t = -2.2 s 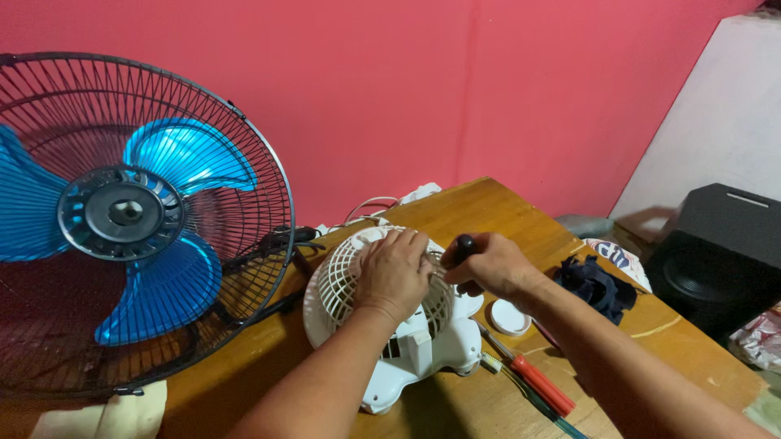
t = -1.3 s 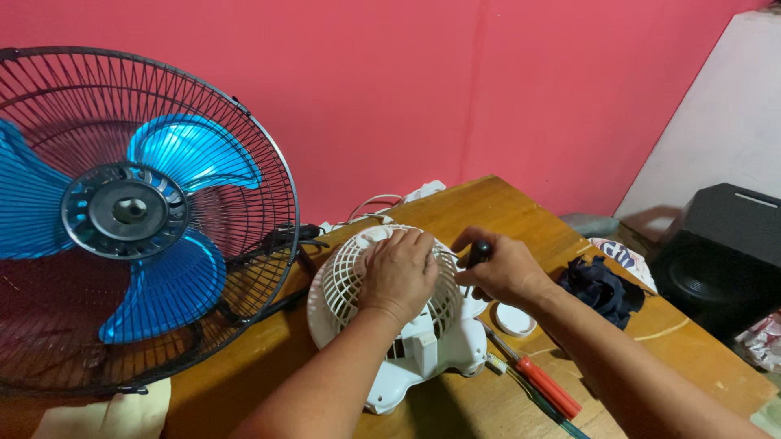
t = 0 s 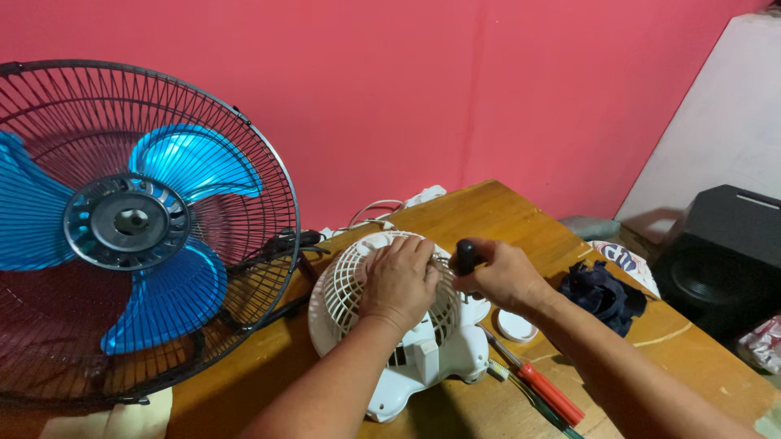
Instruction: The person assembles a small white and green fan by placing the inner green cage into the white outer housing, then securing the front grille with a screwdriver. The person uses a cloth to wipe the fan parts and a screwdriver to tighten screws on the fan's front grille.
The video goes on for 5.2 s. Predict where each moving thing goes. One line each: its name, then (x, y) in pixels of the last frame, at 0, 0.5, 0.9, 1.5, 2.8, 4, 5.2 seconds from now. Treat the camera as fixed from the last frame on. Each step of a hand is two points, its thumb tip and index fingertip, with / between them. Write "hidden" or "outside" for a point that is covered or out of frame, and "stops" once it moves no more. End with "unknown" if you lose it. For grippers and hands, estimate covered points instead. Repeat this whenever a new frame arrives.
black-handled screwdriver: (465, 265) (466, 267) (461, 265) (475, 267) (469, 263) (561, 309) (538, 315)
left hand: (434, 267)/(428, 254) (434, 270)/(428, 256) (435, 270)/(427, 257) (435, 269)/(429, 259) (433, 266)/(427, 261) (436, 295)/(462, 295) (415, 351)/(467, 271)
right hand: (453, 280)/(456, 264) (446, 281)/(452, 270) (448, 282)/(465, 263) (454, 281)/(477, 269) (456, 278)/(468, 262) (557, 320)/(557, 301) (535, 323)/(537, 309)

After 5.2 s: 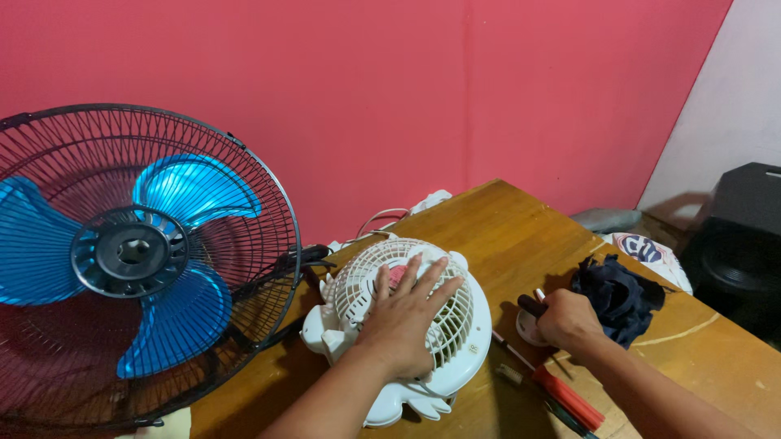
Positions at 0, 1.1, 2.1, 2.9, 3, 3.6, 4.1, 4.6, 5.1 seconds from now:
black-handled screwdriver: (541, 316) (513, 313) (505, 308) (512, 274) (508, 278) (484, 289) (484, 286) (482, 286) (487, 289)
left hand: (413, 361)/(460, 278) (429, 357)/(459, 279) stops
right hand: (538, 324)/(539, 310) (486, 318)/(491, 316) (478, 318)/(489, 309) (496, 262)/(507, 262) (493, 266)/(504, 264) (473, 298)/(479, 280) (472, 299)/(476, 274) (466, 293)/(469, 261) (483, 303)/(482, 282)

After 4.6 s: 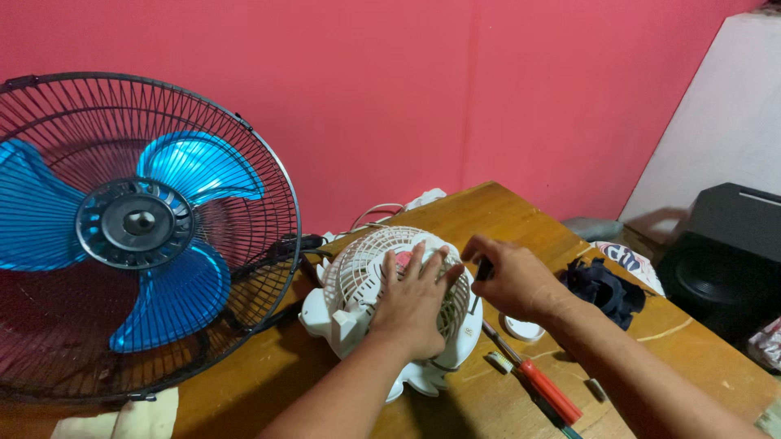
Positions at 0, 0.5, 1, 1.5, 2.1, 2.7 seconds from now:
black-handled screwdriver: (482, 277) (486, 281) (486, 274) (479, 276) (528, 306) (525, 317)
left hand: (425, 340)/(456, 266) (427, 342)/(454, 267) (426, 336)/(454, 265) (428, 336)/(454, 267) (467, 309)/(457, 273) (463, 304)/(455, 284)
right hand: (466, 283)/(470, 252) (481, 294)/(481, 274) (474, 285)/(484, 268) (469, 288)/(478, 266) (516, 312)/(519, 298) (511, 318)/(520, 314)

